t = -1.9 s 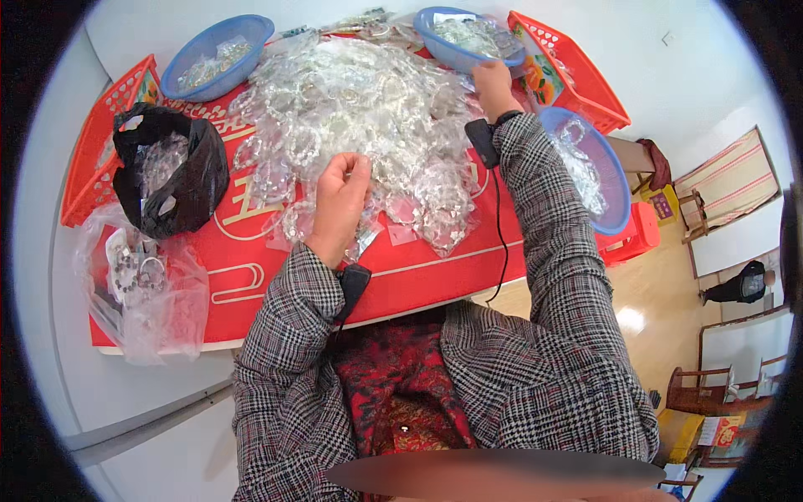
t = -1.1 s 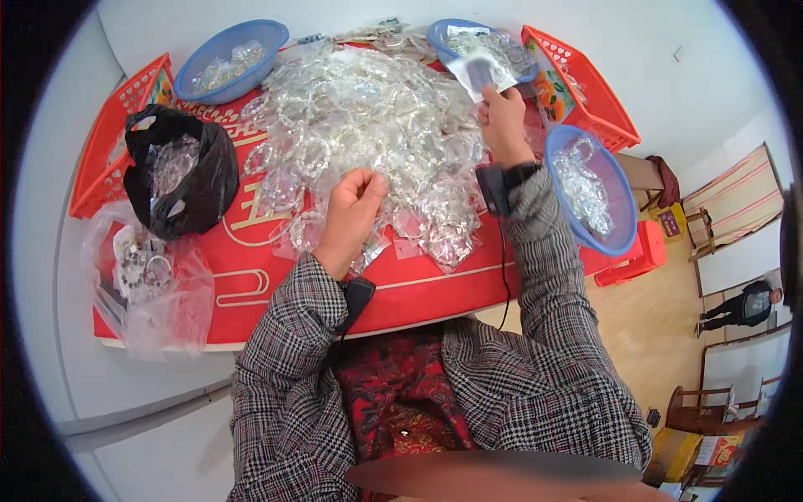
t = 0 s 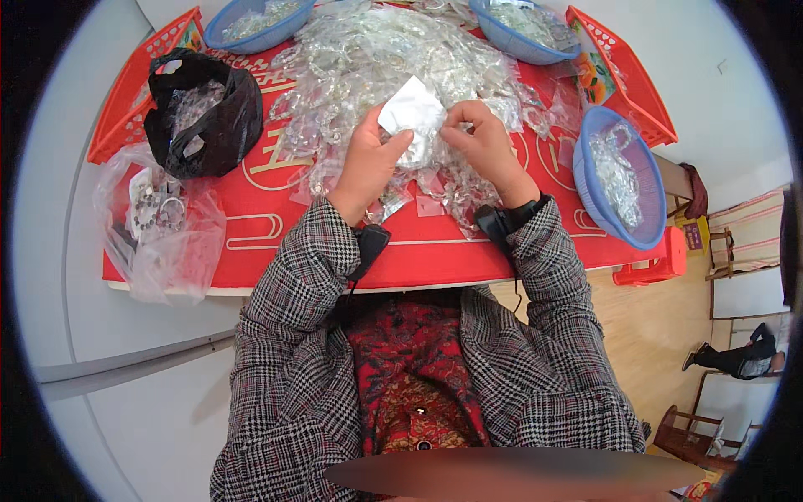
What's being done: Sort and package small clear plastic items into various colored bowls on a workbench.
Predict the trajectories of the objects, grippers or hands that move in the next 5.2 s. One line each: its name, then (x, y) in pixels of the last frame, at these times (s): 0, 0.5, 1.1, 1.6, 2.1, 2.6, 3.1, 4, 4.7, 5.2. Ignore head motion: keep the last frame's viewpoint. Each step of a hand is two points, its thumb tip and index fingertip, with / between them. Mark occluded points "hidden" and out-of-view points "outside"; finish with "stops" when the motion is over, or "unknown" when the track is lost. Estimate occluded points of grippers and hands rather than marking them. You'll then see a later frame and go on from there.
white packet: (412, 117) (426, 192) stops
clear bag with thin bangle: (422, 129) (438, 120) (429, 132) (434, 139) (434, 141) (430, 160) (424, 179) (591, 58) hidden hidden
left hand: (411, 130)/(405, 106) (410, 131)/(391, 107) (422, 139)/(423, 134) (423, 152)/(424, 152) (408, 128)/(409, 130) (416, 131)/(418, 134) (418, 137)/(423, 142) (387, 117)/(410, 143) (391, 113)/(408, 135) (414, 132)/(418, 142)
right hand: (449, 125)/(451, 117) (477, 107)/(481, 111) (456, 114)/(448, 117) (457, 122)/(455, 126) (463, 113)/(451, 119) (453, 124)/(445, 134) (440, 136)/(434, 152) (615, 74)/(610, 82) (498, 183)/(501, 157) (502, 139)/(501, 133)

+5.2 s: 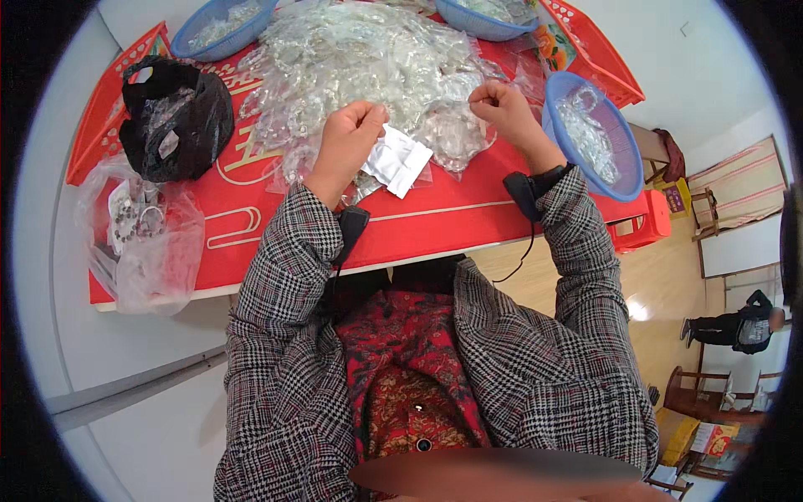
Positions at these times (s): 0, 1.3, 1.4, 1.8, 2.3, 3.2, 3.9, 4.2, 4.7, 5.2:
clear bag with silver bracelet: (452, 129) (455, 109) (457, 74) (428, 77) (420, 84) (403, 94) (402, 106) (402, 113) (403, 118) (402, 128)
left hand: (381, 110)/(386, 121) (395, 131)/(392, 133) (395, 131)/(392, 133) (393, 123)/(391, 120) (388, 119)/(384, 110) (379, 100)/(372, 91) (383, 103)/(382, 110) (372, 95)/(375, 98) (383, 103)/(384, 104) (389, 113)/(385, 113)
right hand: (468, 110)/(467, 105) (464, 105)/(470, 99) (481, 74)/(483, 72) (457, 67)/(454, 62) (461, 68)/(458, 67) (426, 97)/(421, 93) (435, 85)/(423, 89) (430, 94)/(421, 100) (423, 96)/(417, 105) (423, 99)/(414, 99)

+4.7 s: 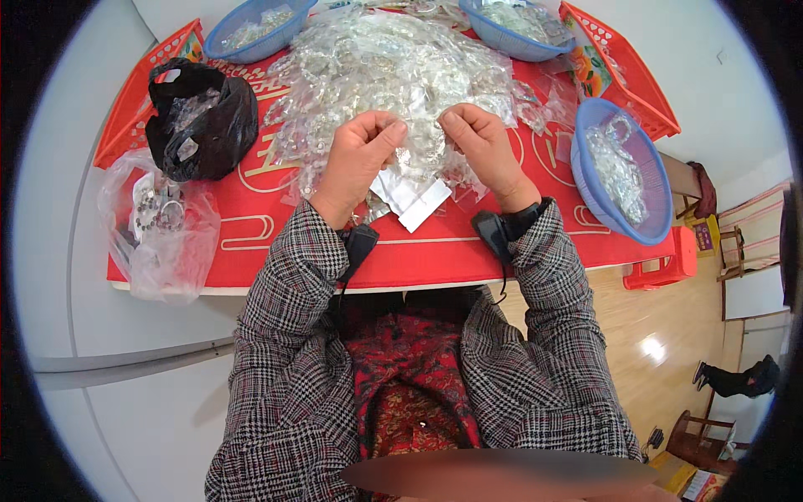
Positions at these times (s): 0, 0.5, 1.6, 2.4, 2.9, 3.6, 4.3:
clear bag with silver bracelet: (422, 141) (420, 150) (415, 128) (443, 156) (438, 162) stops
left hand: (400, 124)/(403, 125) (407, 135)/(404, 133) (400, 133)/(399, 127) (438, 131)/(439, 137) (435, 135)/(435, 141) (426, 142)/(427, 148) (423, 146)/(421, 153)
right hand: (444, 118)/(438, 127) (445, 121)/(436, 121) (436, 124)/(435, 106) (458, 123)/(457, 143) (449, 128)/(445, 143) (442, 131)/(441, 141) (439, 125)/(440, 148)

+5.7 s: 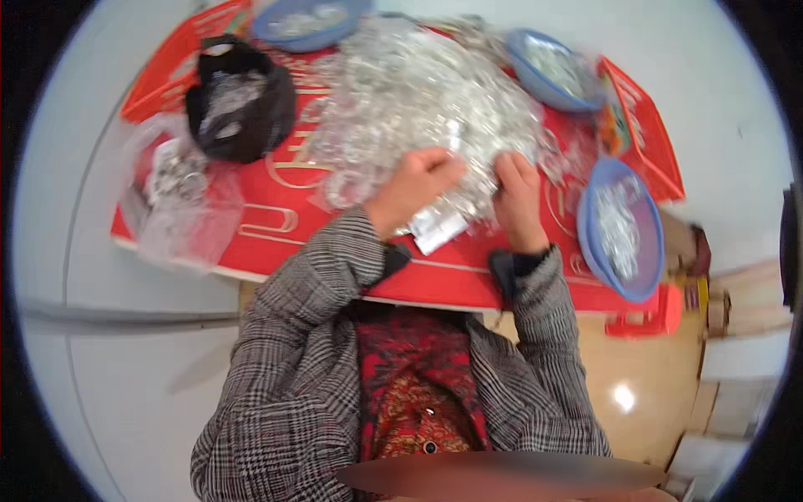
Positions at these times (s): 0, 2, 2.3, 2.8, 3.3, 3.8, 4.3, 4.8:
right hand: (505, 162)/(500, 178) (518, 159)/(508, 163) (518, 159)/(508, 162) (519, 160)/(508, 162) (521, 159)/(510, 163) (513, 161)/(501, 168) (499, 167)/(489, 173) (494, 173)/(490, 177)

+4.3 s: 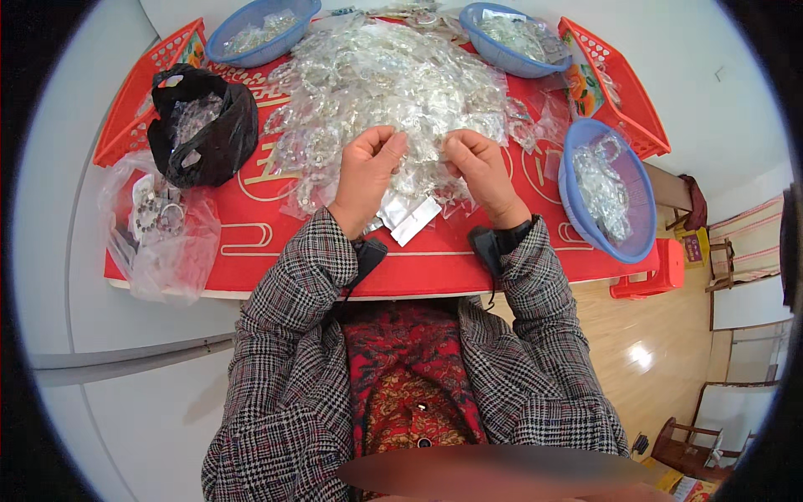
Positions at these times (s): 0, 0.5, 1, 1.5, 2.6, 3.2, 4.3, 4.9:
clear bag with silver bracelet: (424, 156) (427, 155) (445, 163) (444, 157) (426, 156) (428, 156) (437, 150) (443, 156)
left hand: (405, 138)/(406, 141) (412, 143)/(415, 149) (422, 145)/(422, 154) (428, 145)/(424, 156) (410, 141)/(409, 153) (413, 144)/(413, 152) (424, 150)/(416, 161) (429, 148)/(421, 159)
right hand: (451, 140)/(442, 149) (447, 147)/(444, 153) (462, 145)/(458, 152) (471, 134)/(464, 137) (455, 139)/(445, 145) (452, 140)/(447, 145) (454, 147)/(462, 161) (460, 142)/(465, 149)

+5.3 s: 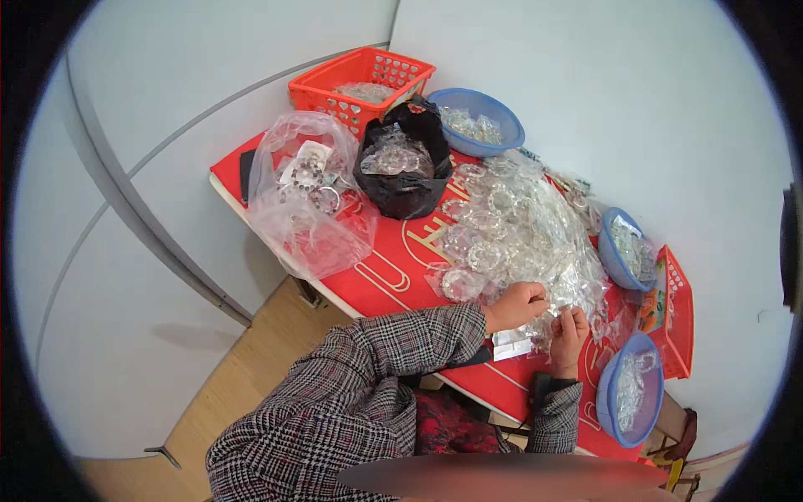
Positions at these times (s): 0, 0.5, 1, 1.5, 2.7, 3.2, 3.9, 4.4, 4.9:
clear bag with silver bracelet: (548, 318) (542, 311) (539, 310) (537, 303) (545, 311) stops
left hand: (546, 307)/(537, 307) (539, 298)/(532, 304) (540, 296)/(532, 303) (535, 294)/(530, 298) (538, 300)/(535, 299) stops
right hand: (564, 312)/(565, 320) (558, 304)/(553, 312) (559, 303)/(552, 304) (553, 302)/(546, 304) (566, 303)/(559, 304) stops

